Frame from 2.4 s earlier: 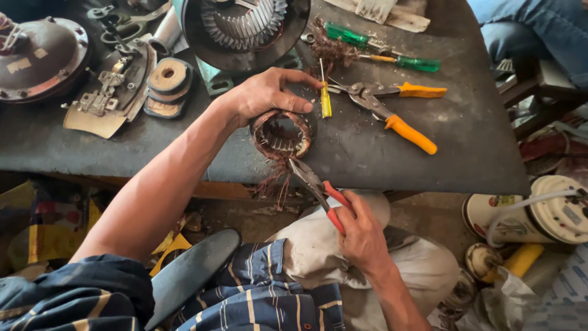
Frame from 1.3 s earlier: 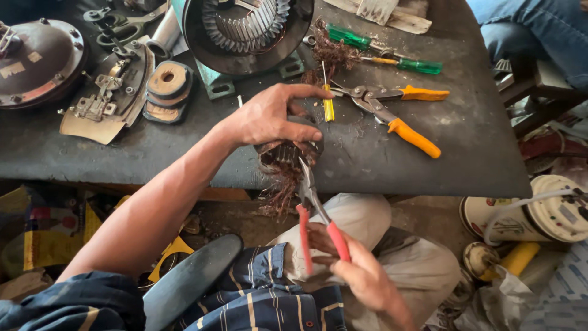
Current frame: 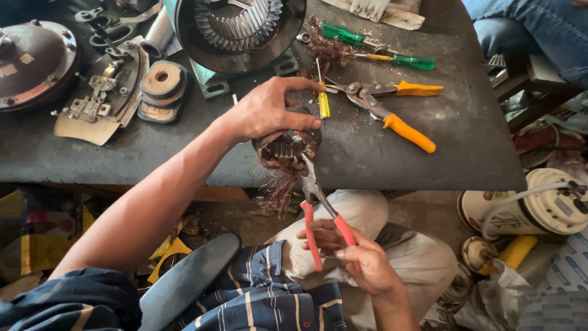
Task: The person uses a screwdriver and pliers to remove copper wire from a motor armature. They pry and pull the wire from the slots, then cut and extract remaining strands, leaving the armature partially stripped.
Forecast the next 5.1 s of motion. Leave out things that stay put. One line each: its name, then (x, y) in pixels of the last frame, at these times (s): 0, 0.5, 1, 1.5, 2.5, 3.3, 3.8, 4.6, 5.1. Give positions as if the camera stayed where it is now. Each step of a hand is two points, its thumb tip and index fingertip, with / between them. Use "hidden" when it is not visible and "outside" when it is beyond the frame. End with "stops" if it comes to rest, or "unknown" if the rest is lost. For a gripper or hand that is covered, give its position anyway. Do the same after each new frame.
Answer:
red-handled pliers: (318, 204) (329, 201) (393, 197) (382, 141) stops
left hand: (314, 127)/(321, 91) (314, 119)/(316, 88) (303, 136)/(295, 91) (296, 135)/(276, 89) (293, 133)/(273, 78) (289, 134)/(264, 79) (285, 131)/(263, 82) (291, 139)/(261, 80) (293, 133)/(269, 79)
right hand: (343, 257)/(316, 226) (342, 238)/(336, 232) (396, 249)/(390, 242) (300, 182)/(322, 140) (313, 175)/(317, 164) (316, 162)/(321, 161) (286, 194)/(309, 157) (304, 162)/(315, 180) (317, 196)/(325, 161)

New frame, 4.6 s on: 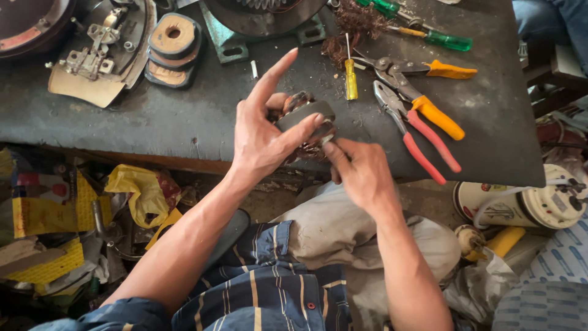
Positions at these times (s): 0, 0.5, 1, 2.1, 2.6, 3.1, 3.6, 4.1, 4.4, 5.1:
small motor stator with copper windings: (304, 124) (306, 121) (299, 113) (304, 114) (304, 121) (302, 121) (304, 122) stops
left hand: (318, 118)/(290, 47) (320, 111)/(299, 48) (304, 80)/(282, 43) (320, 91)/(295, 38) (315, 113)/(290, 52) (313, 116)/(272, 47) (317, 121)/(290, 55) (314, 123)/(286, 55) (304, 121)/(279, 55) (312, 124)/(285, 48)
right hand: (325, 143)/(332, 163) (336, 180)/(348, 144) (345, 140)/(358, 115) (348, 133)/(351, 130) (335, 151)/(339, 139) (309, 193)/(315, 172) (303, 175)/(318, 155) (318, 159)/(319, 154) (291, 178)/(317, 165) (309, 162)/(296, 179)

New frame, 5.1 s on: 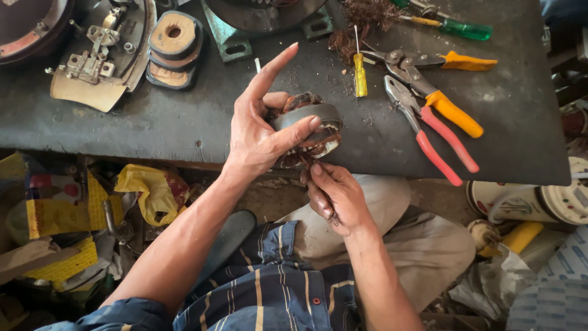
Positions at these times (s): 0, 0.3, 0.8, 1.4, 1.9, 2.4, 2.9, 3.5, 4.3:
small motor stator with copper windings: (308, 127) (304, 124) (300, 123) (297, 123) (307, 130) (298, 122) (292, 116) (279, 110) (300, 102)
left hand: (319, 125)/(289, 45) (312, 117)/(287, 48) (306, 109)/(281, 48) (294, 93)/(302, 41) (317, 105)/(329, 56) (281, 94)/(267, 52) (270, 89)/(258, 50) (251, 71)/(259, 47) (327, 61)/(324, 18)
right hand: (317, 163)/(303, 180) (306, 181)/(330, 161) (306, 170)/(322, 162) (342, 163)/(356, 129) (323, 158)/(343, 111) (367, 139)/(363, 128) (365, 138)/(359, 129) (364, 133)/(360, 123) (369, 112)/(370, 100)

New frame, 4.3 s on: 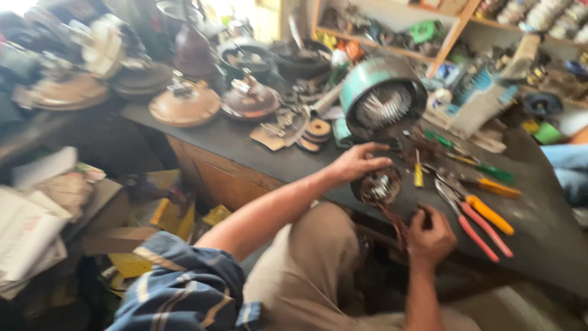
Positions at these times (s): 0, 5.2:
right hand: (421, 207)/(422, 200) (455, 206)/(466, 197)

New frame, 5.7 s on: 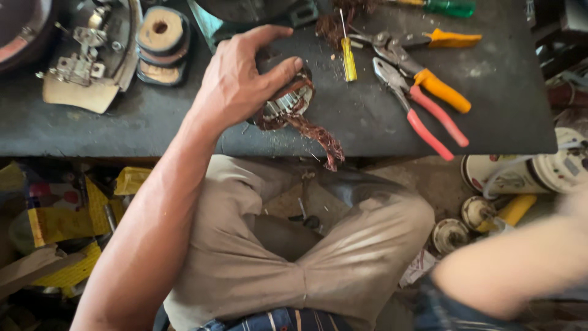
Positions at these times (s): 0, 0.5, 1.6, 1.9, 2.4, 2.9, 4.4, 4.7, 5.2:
red-handled pliers: (413, 104) (408, 112) (303, 150) (303, 150) (308, 154) (306, 151) (303, 151) (305, 152) (309, 153)
left hand: (297, 66)/(284, 32) (300, 73)/(290, 37) (294, 71)/(263, 30) (294, 76)/(266, 29) (300, 87)/(272, 24) (303, 72)/(287, 27) (302, 75)/(294, 44) (307, 82)/(300, 49) (305, 74)/(301, 46)
right hand: (516, 100)/(557, 77) (409, 135)/(426, 115) (333, 172)/(285, 151) (335, 171)/(287, 152) (340, 170)/(292, 151) (326, 182)/(311, 161) (333, 167)/(285, 147) (325, 172)/(299, 144) (324, 188)/(312, 166)

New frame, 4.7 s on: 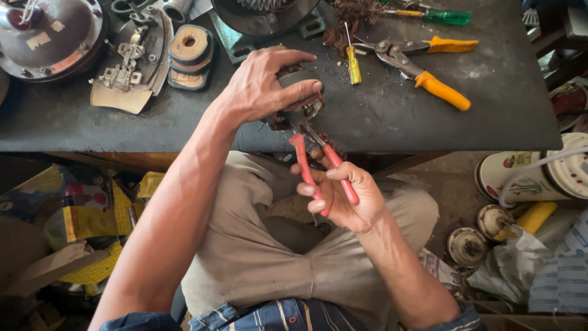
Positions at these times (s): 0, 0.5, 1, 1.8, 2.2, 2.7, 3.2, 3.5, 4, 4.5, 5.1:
small motor stator with copper windings: (294, 97) (293, 96) (289, 94) (293, 100) (295, 100) (293, 96) (293, 94) (293, 92) (293, 89) (297, 89) (299, 84)
red-handled pliers: (314, 153) (319, 156) (309, 157) (312, 166) (313, 169) (333, 180) (405, 154) (371, 171) (340, 137) (326, 114) (331, 114)
left hand: (317, 88)/(310, 58) (315, 81)/(311, 56) (306, 75)/(303, 54) (312, 93)/(312, 63) (314, 89)/(315, 62) (311, 83)/(309, 58) (314, 69)/(288, 50) (311, 69)/(279, 50) (312, 65)/(277, 45) (315, 66)/(282, 46) (314, 51)/(304, 38)
right hand: (334, 173)/(309, 146) (334, 190)/(322, 169) (318, 193)/(315, 161) (330, 193)/(311, 177) (322, 203)/(314, 187) (339, 223)/(330, 209) (407, 192)/(392, 158) (392, 215)/(363, 195) (358, 171)/(354, 147) (334, 134)/(348, 135) (341, 128)/(343, 125)

